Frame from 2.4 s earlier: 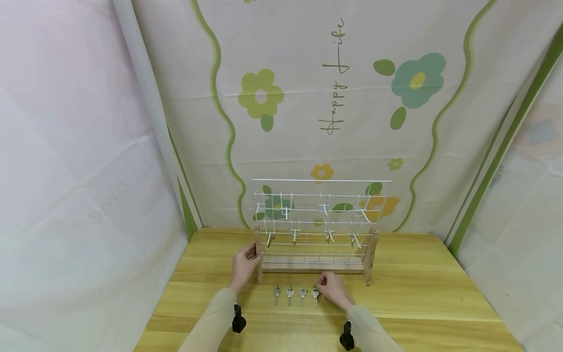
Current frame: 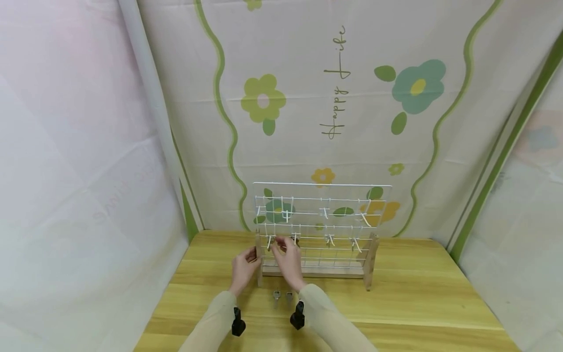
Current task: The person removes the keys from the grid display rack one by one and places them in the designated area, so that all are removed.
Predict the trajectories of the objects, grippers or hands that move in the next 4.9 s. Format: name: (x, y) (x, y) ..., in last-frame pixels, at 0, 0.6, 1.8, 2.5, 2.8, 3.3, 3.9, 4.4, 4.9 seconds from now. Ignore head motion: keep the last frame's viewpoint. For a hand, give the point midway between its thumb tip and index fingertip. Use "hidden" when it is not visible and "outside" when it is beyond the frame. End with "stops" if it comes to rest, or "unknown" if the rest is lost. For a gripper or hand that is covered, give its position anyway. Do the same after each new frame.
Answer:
silver metal key: (272, 243) (271, 244) (268, 251) (270, 258) (282, 264) (303, 280) (323, 293) (326, 298) (327, 300)
right hand: (272, 244) (271, 244) (269, 247) (273, 254) (284, 262) (308, 278) (325, 291) (327, 294) (327, 296)

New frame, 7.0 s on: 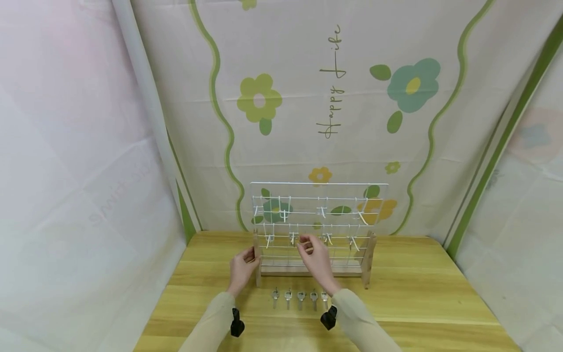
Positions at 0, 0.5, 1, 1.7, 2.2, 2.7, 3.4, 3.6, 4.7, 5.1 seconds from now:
silver metal key: (293, 241) (293, 240) (291, 244) (294, 251) (301, 260) (321, 275) (335, 289) (337, 295) stops
right hand: (298, 244) (294, 241) (295, 244) (297, 248) (305, 258) (328, 272) (342, 287) (343, 290) stops

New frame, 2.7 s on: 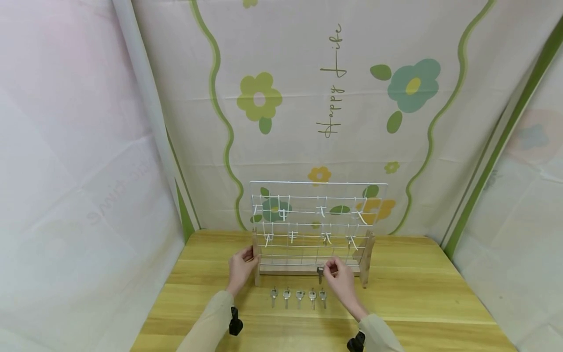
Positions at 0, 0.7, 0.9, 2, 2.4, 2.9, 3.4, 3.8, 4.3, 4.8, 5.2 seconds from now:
silver metal key: (320, 274) (334, 288) (335, 294) (335, 299) stops
silver metal key: (325, 240) (325, 240) (325, 240) (325, 240) (325, 240) (325, 240) (325, 240) (325, 241) (325, 243) (326, 249) (326, 254)
right hand: (327, 271) (340, 286) (341, 290) (339, 294) (339, 292) (334, 273) (332, 249) (330, 242) (329, 243) (331, 247) (331, 251)

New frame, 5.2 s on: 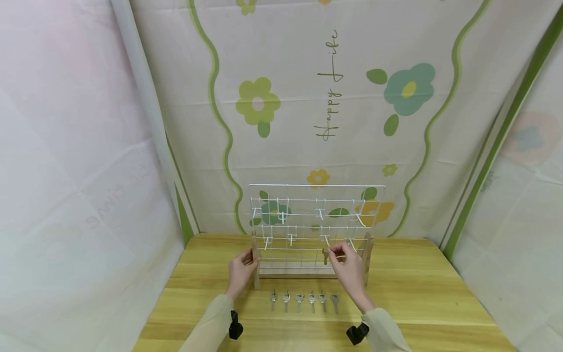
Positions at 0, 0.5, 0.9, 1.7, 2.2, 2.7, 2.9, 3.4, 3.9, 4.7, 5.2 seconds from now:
silver metal key: (325, 256) (328, 266) (337, 280) (346, 298) stops
right hand: (330, 253) (333, 267) (342, 278) (351, 295) (350, 297) (349, 297) (349, 297) (351, 285) (357, 254) (355, 245) (357, 249)

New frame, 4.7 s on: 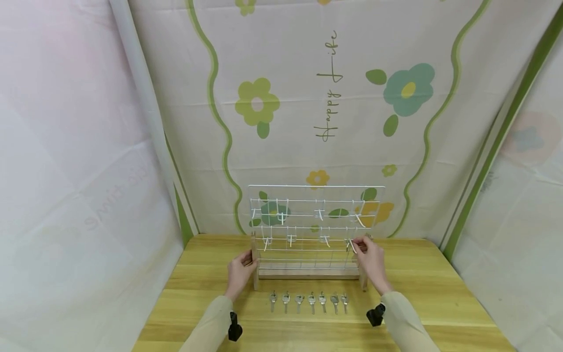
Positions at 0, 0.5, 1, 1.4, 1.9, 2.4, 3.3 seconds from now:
silver metal key: (348, 247) (350, 251) (351, 258) (353, 261) (354, 278) (357, 296) (356, 302)
right hand: (354, 246) (356, 250) (358, 257) (359, 260) (360, 278) (361, 294) (362, 300)

